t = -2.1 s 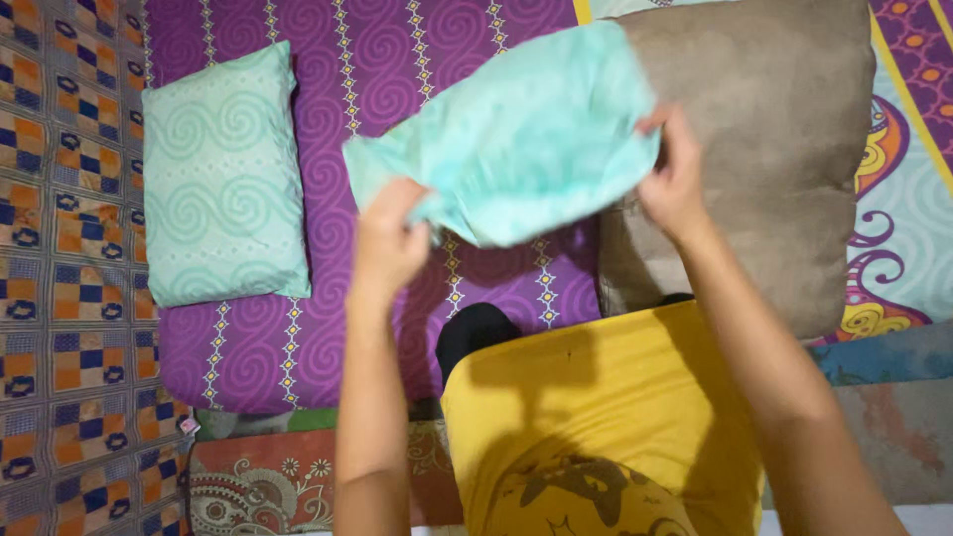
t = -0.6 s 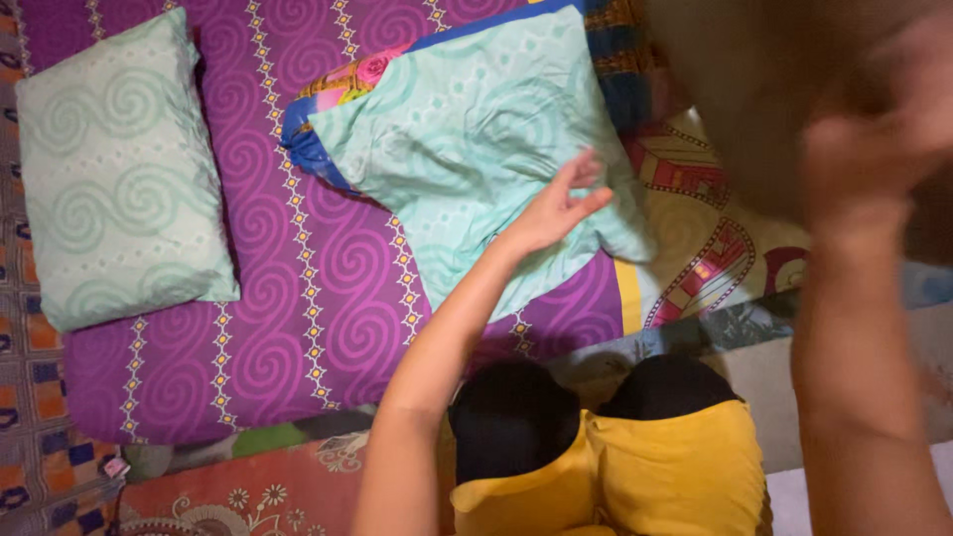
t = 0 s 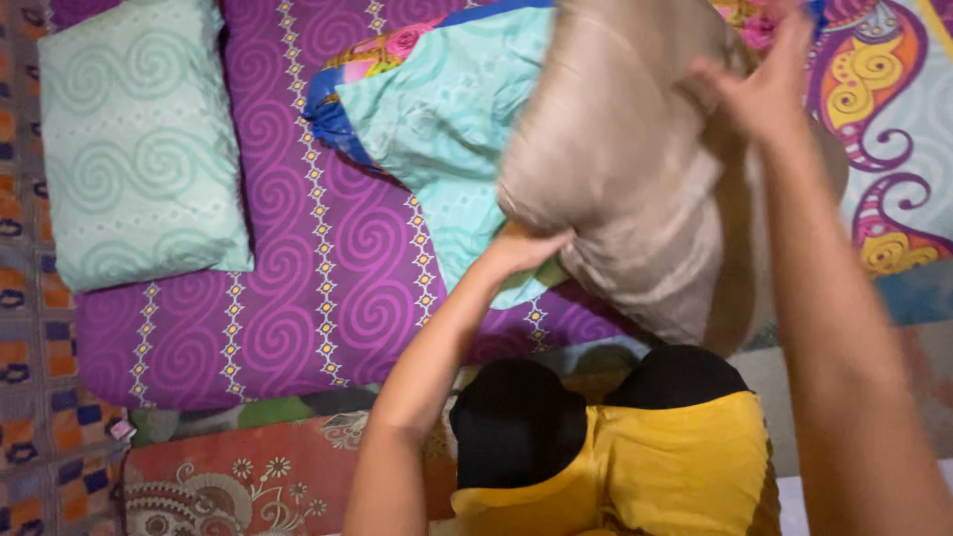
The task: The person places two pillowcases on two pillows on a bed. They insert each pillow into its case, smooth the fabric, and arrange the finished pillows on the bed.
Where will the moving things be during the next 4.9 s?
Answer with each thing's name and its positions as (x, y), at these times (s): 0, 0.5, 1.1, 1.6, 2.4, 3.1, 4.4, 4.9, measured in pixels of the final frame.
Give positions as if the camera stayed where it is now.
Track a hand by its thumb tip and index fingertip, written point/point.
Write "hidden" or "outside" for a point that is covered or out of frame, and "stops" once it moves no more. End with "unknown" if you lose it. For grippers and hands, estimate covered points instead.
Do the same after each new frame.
mint green swirl-patterned pillowcase: (462, 134) (501, 126) (510, 88) (531, 109) (589, 73) (576, 107) (635, 103) (634, 65)
brown pillow: (655, 164) (666, 236) (657, 268) (691, 244) (664, 225) (630, 243) (657, 246) (650, 219)
left hand: (563, 240)/(559, 222) (505, 232)/(496, 208) (482, 161)/(478, 137) (475, 220)/(474, 197) (518, 225)/(508, 205) (732, 156)/(742, 140) outside (530, 265)/(535, 257)
right hand: (692, 72)/(762, 14) (755, 163)/(748, 141) (586, 147)/(579, 114) (516, 280)/(534, 221) (573, 119)/(602, 55) (702, 166)/(734, 133) (619, 249)/(626, 204) (591, 164)/(595, 140)

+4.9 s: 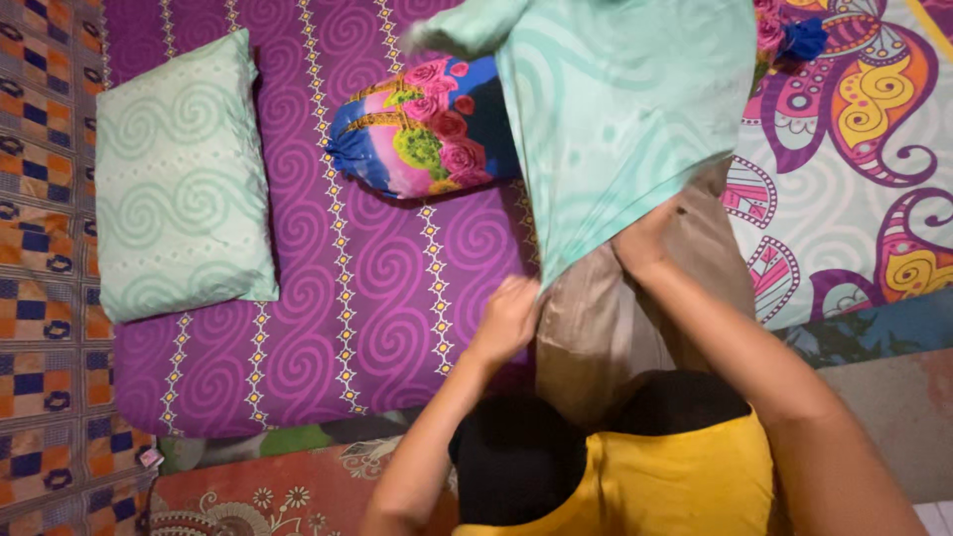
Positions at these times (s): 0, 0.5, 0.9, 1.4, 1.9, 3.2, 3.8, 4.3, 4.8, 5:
mint green swirl-patterned pillowcase: (618, 104) (534, 107) (531, 111) (530, 120) (539, 126) (509, 123) (534, 113) (538, 140) (530, 102) (551, 37)
brown pillow: (640, 246) (593, 246) (577, 285) (589, 267) (603, 265) (566, 295) (610, 281) (586, 289) (583, 249) (565, 124)
left hand: (526, 291)/(531, 284) (604, 225)/(612, 203) (690, 207)/(700, 192) (470, 278)/(459, 266) (496, 269)/(487, 240) (634, 217)/(649, 194) (659, 227)/(664, 202) (471, 285)/(462, 271) (477, 217)/(476, 200) (413, 144)/(412, 132)
right hand: (581, 195)/(584, 172) (654, 198)/(697, 167) (648, 205)/(666, 168) (648, 255)/(685, 223) (550, 285)/(569, 252) (618, 247)/(627, 222) (678, 170)/(691, 148) (687, 254)/(707, 240) (693, 136)/(701, 131) (741, 35)/(742, 41)

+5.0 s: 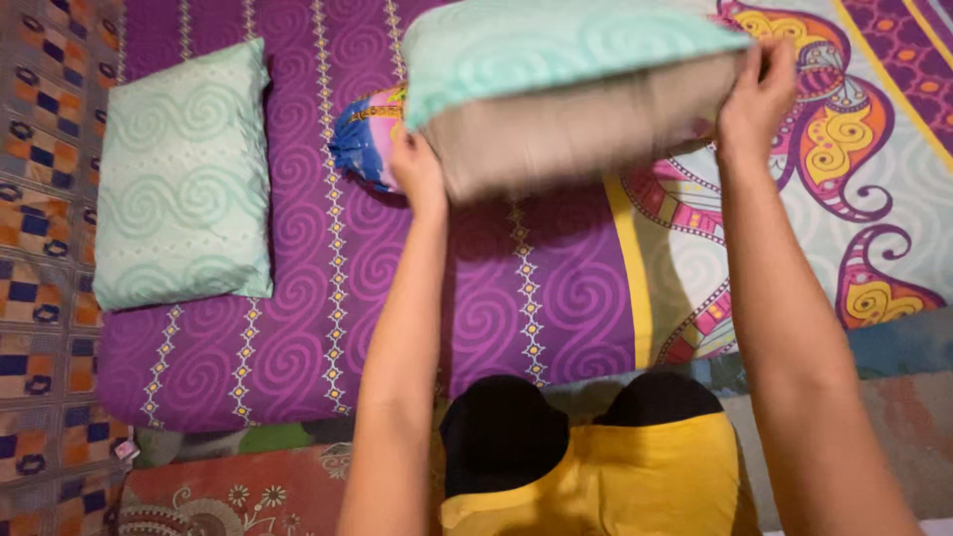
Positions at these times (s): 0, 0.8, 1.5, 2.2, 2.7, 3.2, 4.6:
mint green swirl-patterned pillowcase: (566, 45) (552, 143) (533, 157) (535, 144) (535, 153) (572, 117) (629, 296)
brown pillow: (573, 131) (583, 256) (544, 266) hidden hidden hidden hidden
blue and pink Eiffel Tower bolster: (558, 97) (558, 97) (558, 97) (558, 97) (558, 97) (558, 97) (567, 74)
left hand: (422, 140)/(422, 129) (442, 294)/(437, 289) (548, 339)/(550, 327) (501, 275)/(490, 254) (459, 222)/(440, 209) (512, 209)/(528, 174) (458, 149)/(419, 128)
right hand: (749, 56)/(749, 61) (693, 207)/(714, 186) (620, 280)/(615, 273) (684, 244)/(683, 235) (626, 233)/(635, 207) (589, 172)/(594, 146) (634, 129)/(659, 90)

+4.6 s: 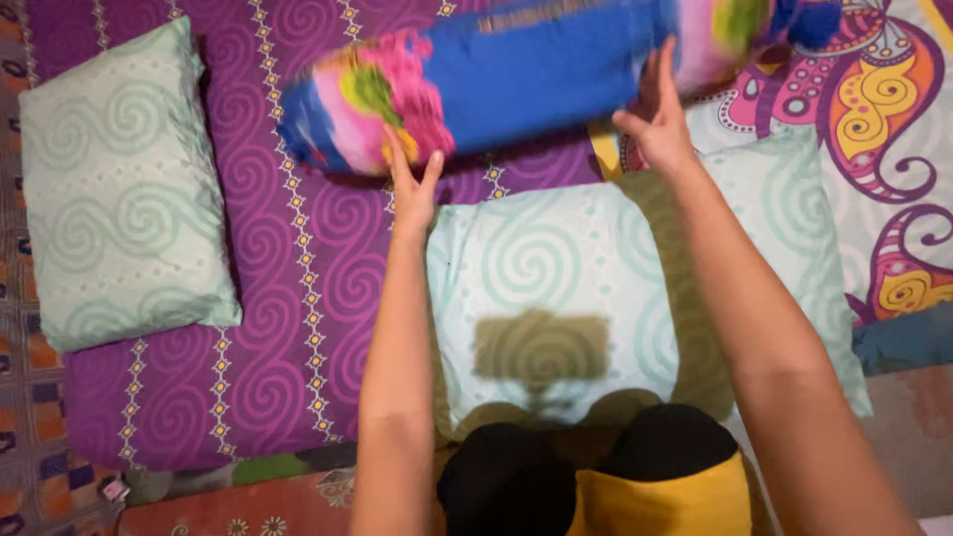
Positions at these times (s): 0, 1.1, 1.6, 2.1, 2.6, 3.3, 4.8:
mint green swirl-patterned pillowcase: (633, 298) (574, 237) (607, 217) (579, 219) (582, 200) (573, 219) (588, 263)
blue and pink Eiffel Tower bolster: (543, 74) (423, 26) stops
left hand: (435, 156)/(391, 134) (414, 244)/(405, 248) (410, 265)/(395, 266) (401, 280)/(391, 280) (437, 274)/(408, 270) (396, 287)/(381, 290) (415, 195)/(386, 194)
right hand: (628, 115)/(653, 68) (913, 73)/(881, 85) (853, 156)/(852, 166) (785, 210)/(779, 223) (796, 199)/(804, 202) (816, 192)/(789, 220) (759, 80)/(762, 80)

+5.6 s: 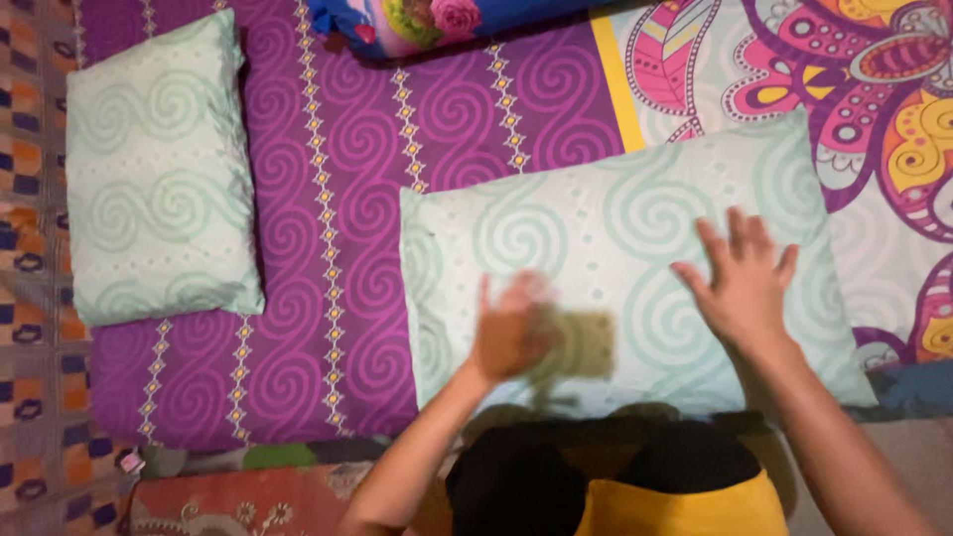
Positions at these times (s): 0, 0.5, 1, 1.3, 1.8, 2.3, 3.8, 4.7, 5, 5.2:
mint green swirl-patterned pillowcase: (625, 275) (628, 252) (671, 235) (707, 228) (618, 241) (615, 242) (507, 247) (507, 239) (498, 249) (482, 251)
left hand: (547, 339)/(545, 296) (459, 266)/(419, 262) (443, 276)/(428, 278) (464, 279)/(452, 281) (436, 272)/(400, 262) (410, 283)/(390, 265) (481, 360)/(483, 355) (500, 367)/(495, 357) (463, 327)/(445, 306) (417, 311)/(410, 291)
right hand: (684, 262)/(711, 221) (871, 203)/(876, 209) (938, 197)/(951, 200) outside (834, 211)/(902, 187) (785, 240)/(807, 221) (644, 219)/(675, 202) (682, 218)/(713, 219) (615, 221)/(652, 197) (573, 231)/(585, 205)

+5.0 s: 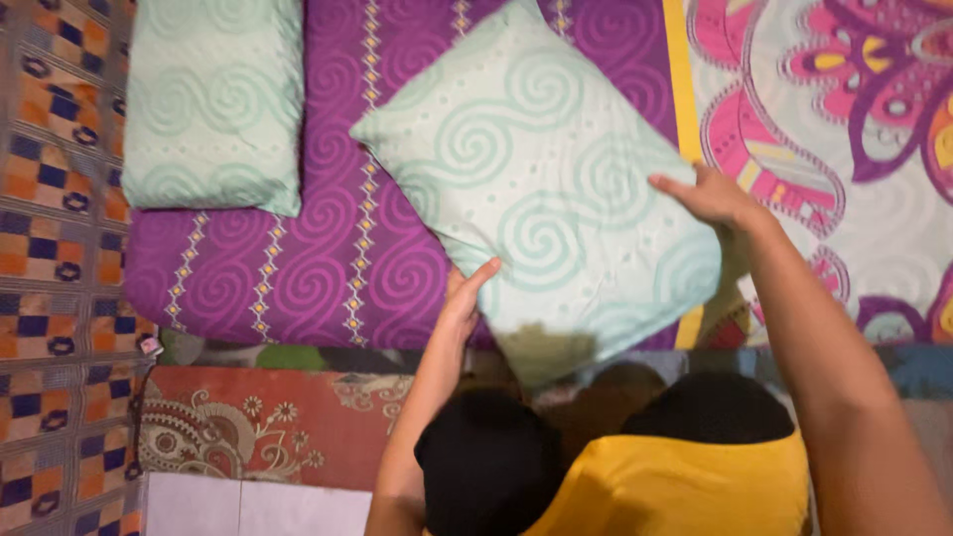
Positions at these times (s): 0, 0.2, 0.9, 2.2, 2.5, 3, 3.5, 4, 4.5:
mint green swirl-patterned pillowcase: (536, 194) (521, 191) (455, 96) outside outside outside outside outside outside
left hand: (491, 262)/(474, 244) (451, 237)/(443, 221) (322, 95)/(339, 101) outside outside outside (212, 22)/(241, 53) (221, 4)/(232, 26) (205, 49)/(183, 40)
right hand: (657, 181)/(696, 167) (615, 182)/(629, 163) (512, 3)/outside outside outside outside outside outside outside/(344, 5)

